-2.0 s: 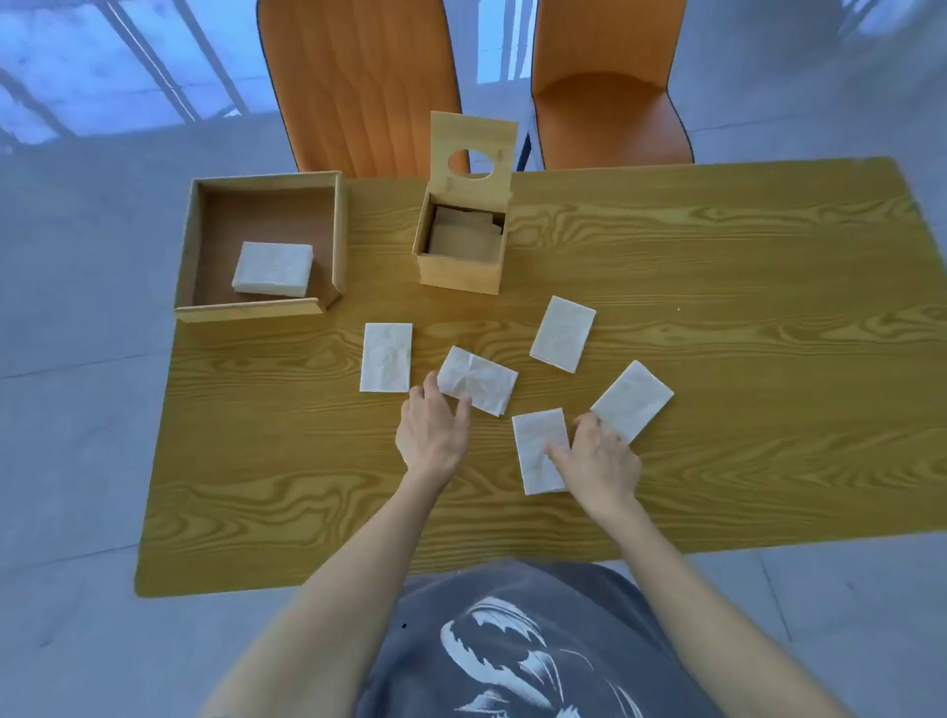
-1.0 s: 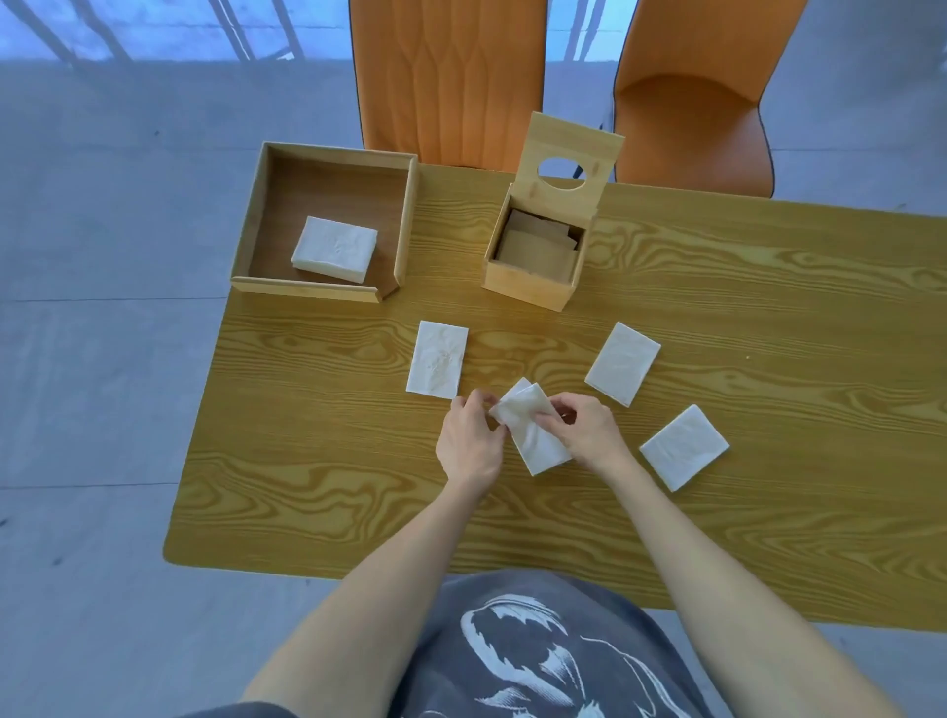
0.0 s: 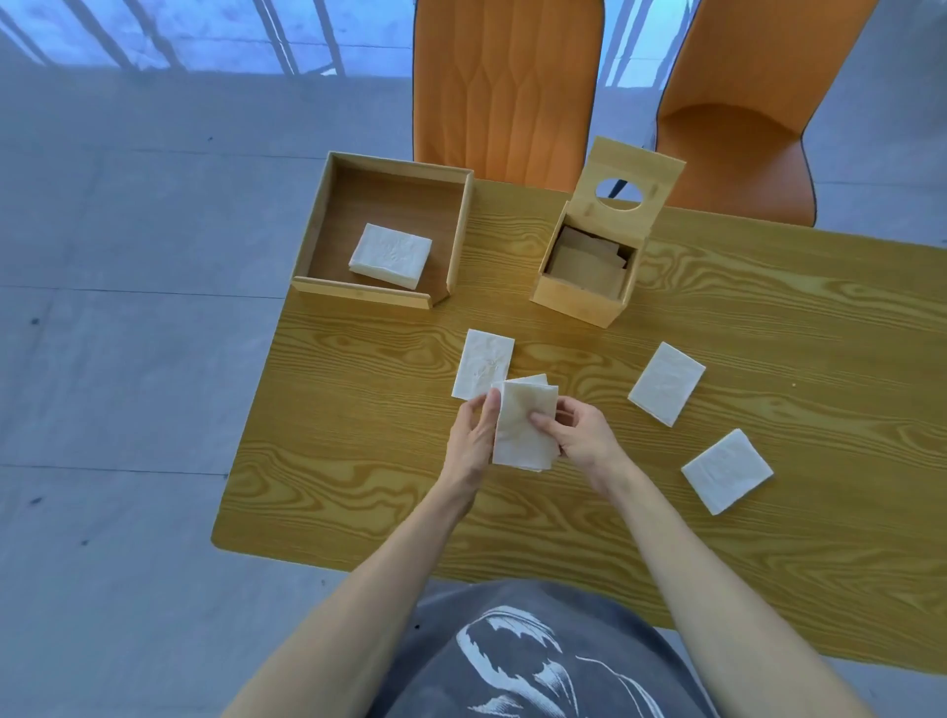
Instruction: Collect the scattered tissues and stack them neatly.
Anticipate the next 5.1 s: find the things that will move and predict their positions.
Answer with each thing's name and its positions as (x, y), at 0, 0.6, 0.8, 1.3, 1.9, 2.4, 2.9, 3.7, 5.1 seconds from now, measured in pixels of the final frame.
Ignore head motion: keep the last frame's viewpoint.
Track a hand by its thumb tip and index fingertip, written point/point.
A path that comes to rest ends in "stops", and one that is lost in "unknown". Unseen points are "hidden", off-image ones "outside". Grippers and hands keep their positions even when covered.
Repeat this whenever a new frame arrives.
folded white tissue: (525, 425) (421, 399) (415, 396) (421, 393) hidden hidden hidden hidden hidden
folded white tissue: (484, 364) (481, 366) (480, 368) (475, 367) (479, 409) (545, 411) (570, 399) (566, 416) hidden
folded white tissue: (666, 383) (666, 383) (666, 383) (666, 383) (666, 383) (666, 383) (666, 380) (600, 400) (610, 441)
left hand: (497, 388)/(498, 398) (414, 392)/(412, 393) (404, 390)/(402, 387) (408, 389)/(407, 384) (450, 390)/(473, 400) (534, 400)/(531, 395) (558, 392)/(549, 387) (567, 401)/(565, 398) (605, 446)/(588, 427)
right hand: (530, 415)/(532, 408) (485, 365)/(517, 365) (483, 370)/(510, 366) (474, 380)/(479, 379) (478, 413)/(502, 400) (580, 404)/(564, 423) (674, 385)/(702, 398) (615, 411)/(617, 411) (735, 476)/(745, 488)

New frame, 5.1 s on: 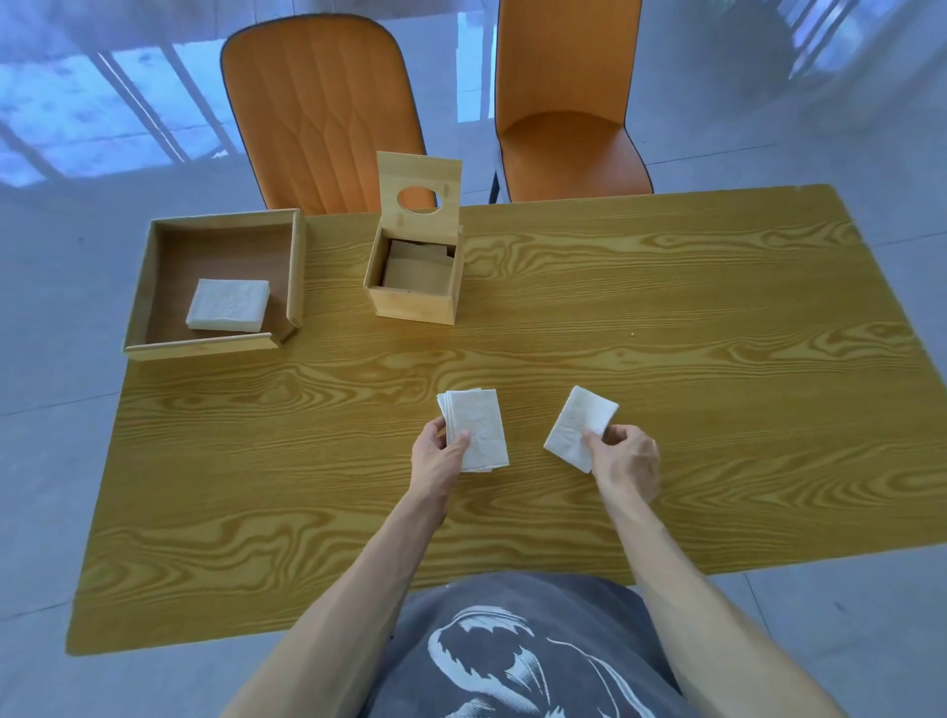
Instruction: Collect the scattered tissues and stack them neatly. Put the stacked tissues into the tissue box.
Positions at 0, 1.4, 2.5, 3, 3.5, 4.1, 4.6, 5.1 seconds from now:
folded white tissue: (580, 428) (429, 418) (396, 419) (397, 415) (404, 309) (408, 261) stops
left hand: (466, 432)/(453, 420) (420, 433)/(419, 408) (364, 436)/(367, 404) (371, 426)/(372, 403) (367, 299)/(367, 283) (372, 241)/(374, 239) (377, 248)/(375, 248) (377, 248)/(365, 239)
right hand: (591, 429)/(604, 437) (428, 437)/(435, 429) (407, 431)/(413, 404) (417, 418)/(414, 404) (425, 307)/(432, 294) (435, 235)/(443, 243) (433, 246)/(439, 245) (435, 249)/(438, 247)

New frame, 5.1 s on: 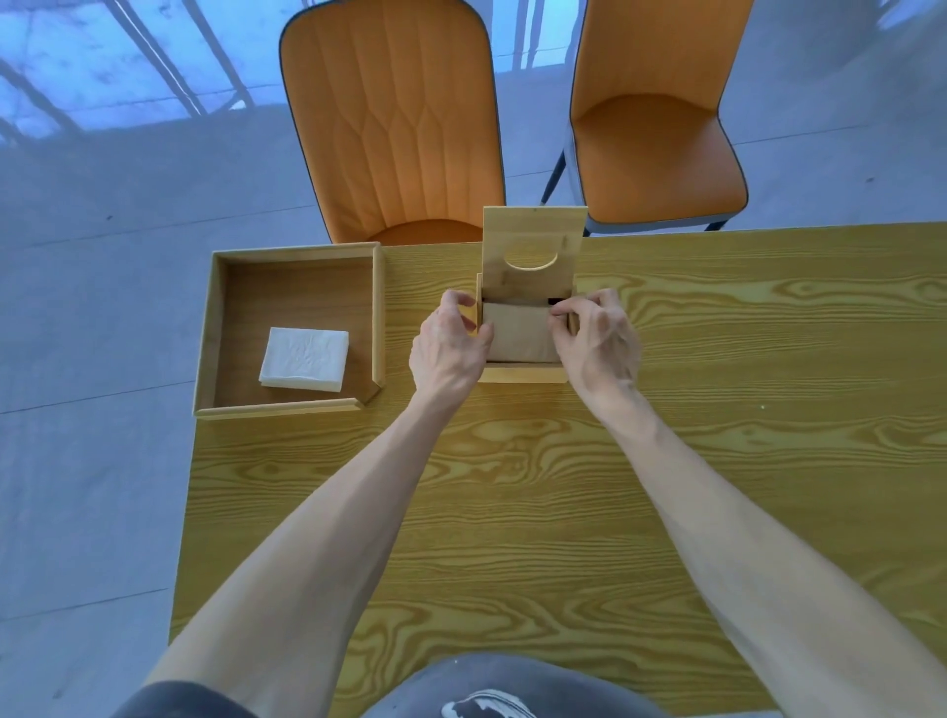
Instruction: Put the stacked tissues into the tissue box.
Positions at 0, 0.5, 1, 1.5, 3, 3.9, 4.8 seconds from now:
thick stack of white tissues: (305, 358) (305, 358) (305, 358) (298, 362) (300, 366) (497, 382) (530, 333)
left hand: (489, 316)/(470, 301) (316, 347)/(306, 336) (269, 346)/(231, 324) (276, 357)/(262, 349) (272, 376)/(270, 361) (461, 360)/(456, 352) (493, 310)/(485, 312)
right hand: (554, 318)/(557, 312) (395, 329)/(408, 325) (330, 362)/(356, 356) (329, 365)/(355, 348) (334, 363)/(330, 349) (530, 366)/(537, 345) (562, 307)/(565, 302)

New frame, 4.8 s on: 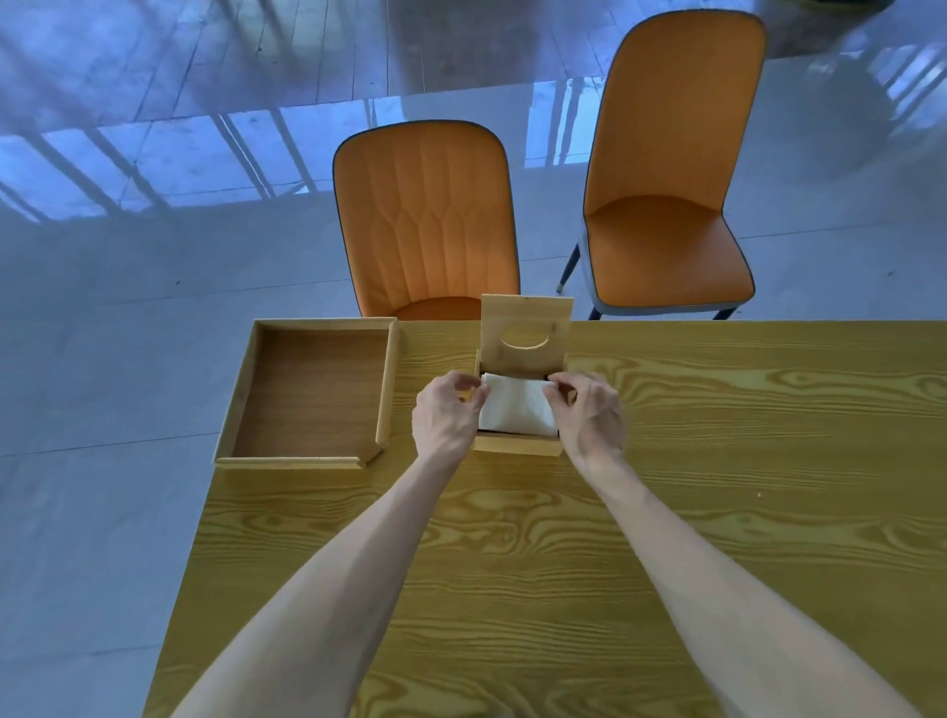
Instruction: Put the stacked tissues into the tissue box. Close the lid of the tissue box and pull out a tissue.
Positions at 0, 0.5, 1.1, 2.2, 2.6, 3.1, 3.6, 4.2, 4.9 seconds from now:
wooden tissue box lid with oval hole: (525, 333) (525, 333) (526, 353) (519, 397) stops
left hand: (486, 382)/(480, 383) (490, 379)/(474, 335) (478, 321)/(472, 339) (482, 418)/(472, 407) (483, 424)/(471, 404) (500, 411)/(473, 381) (500, 413)/(473, 380) (499, 411)/(474, 382) (501, 414)/(474, 388)
right hand: (550, 382)/(555, 378) (547, 383)/(574, 333) (600, 333)/(571, 353) (555, 417)/(575, 391) (553, 424)/(574, 397) (538, 399)/(541, 385) (503, 387)/(504, 381) (512, 400)/(517, 395) (517, 396)/(522, 390)

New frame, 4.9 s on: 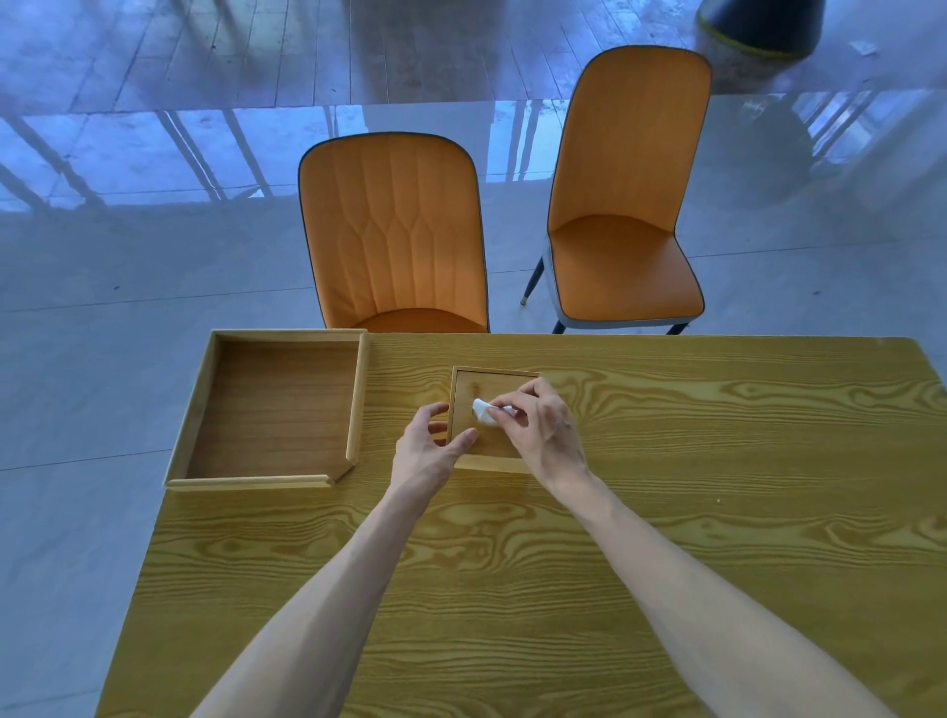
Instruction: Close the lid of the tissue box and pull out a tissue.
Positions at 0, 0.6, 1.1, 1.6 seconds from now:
right hand: (493, 410)/(497, 403) (506, 395)/(507, 394) (512, 394)/(513, 390) (539, 415)/(534, 415)

